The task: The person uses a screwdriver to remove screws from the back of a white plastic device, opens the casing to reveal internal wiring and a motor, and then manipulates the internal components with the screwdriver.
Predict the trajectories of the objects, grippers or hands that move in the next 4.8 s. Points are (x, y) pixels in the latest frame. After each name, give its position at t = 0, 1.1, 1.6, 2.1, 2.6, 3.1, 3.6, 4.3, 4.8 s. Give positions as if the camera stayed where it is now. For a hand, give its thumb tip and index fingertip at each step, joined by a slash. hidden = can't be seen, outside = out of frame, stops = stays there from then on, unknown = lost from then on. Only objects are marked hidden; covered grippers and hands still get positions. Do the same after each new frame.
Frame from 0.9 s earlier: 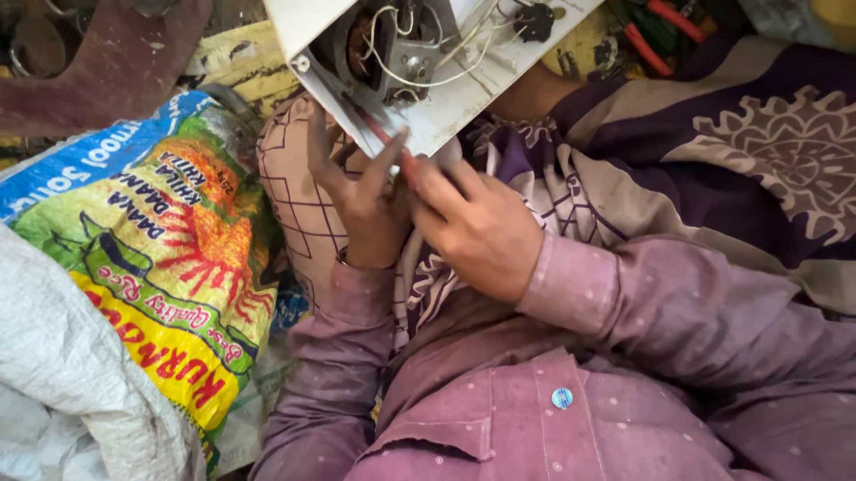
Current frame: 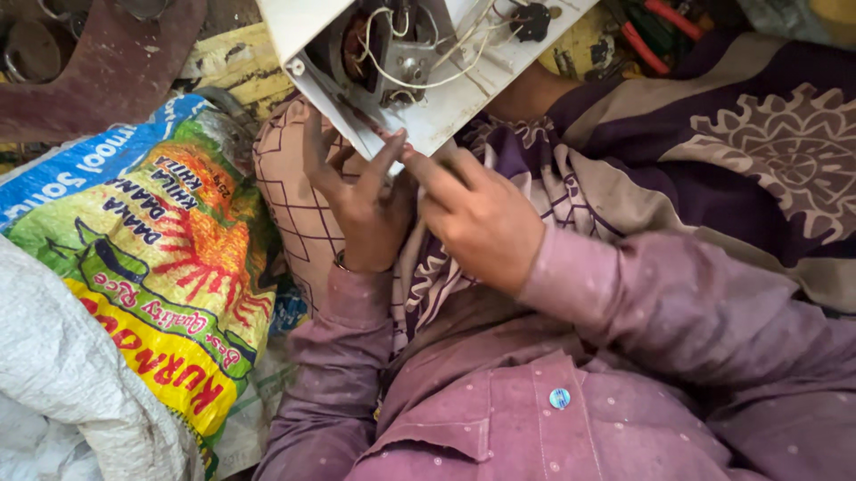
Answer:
white plastic casing with motor: (412, 60) (413, 61) (410, 63) (418, 61) (422, 77) (426, 89) (437, 111) (462, 92) (453, 69)
red screwdriver: (401, 151) (400, 161) (396, 154) (402, 154) (440, 154) (561, 44) (484, 63) (498, 105) (721, 101)
left hand: (405, 158)/(399, 140) (407, 155)/(394, 145) (401, 156)/(390, 144) (401, 153)/(392, 143) (427, 159)/(371, 123) (394, 174)/(365, 158) (438, 196)/(424, 161) (386, 186)/(366, 169) (350, 53)/(310, 23)
right hand: (440, 217)/(419, 182) (435, 221)/(404, 181) (427, 223)/(408, 177) (424, 223)/(404, 176) (466, 176)/(426, 144) (561, 67)/(557, 25) (517, 80)/(509, 49) (528, 129)/(519, 98) (731, 116)/(756, 71)

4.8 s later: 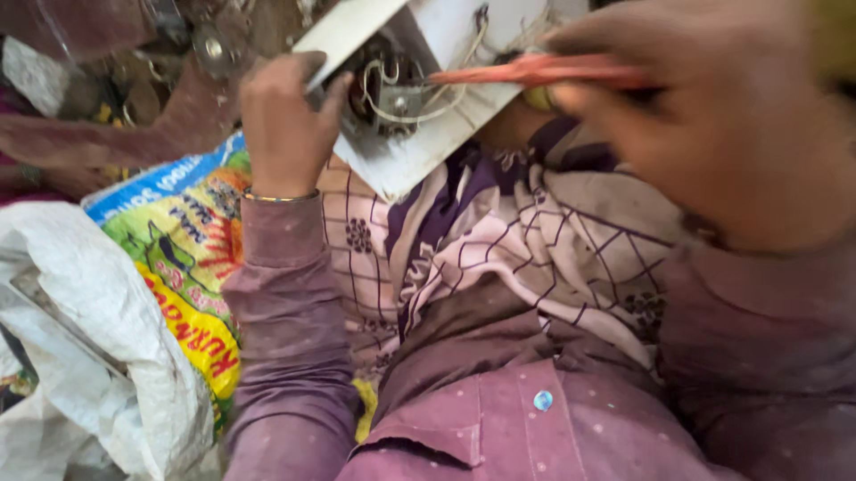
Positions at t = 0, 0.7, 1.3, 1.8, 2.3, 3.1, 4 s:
white plastic casing with motor: (408, 77) (397, 39) (395, 61) (390, 55) (395, 60) (406, 60) (403, 59)
red screwdriver: (548, 72) outside (428, 157) (380, 175) (387, 172) (398, 170) (397, 172)
left hand: (351, 77)/(322, 57) outside/(303, 22) (359, 73)/outside (343, 79)/(309, 2) (356, 86)/(315, 15) (352, 89)/(308, 13) (351, 89)/(304, 11)
right hand: (557, 82)/(566, 50) outside (441, 178)/(434, 143) (400, 223)/(388, 174) (404, 217)/(393, 167) (412, 195)/(410, 167) (407, 196)/(405, 168)

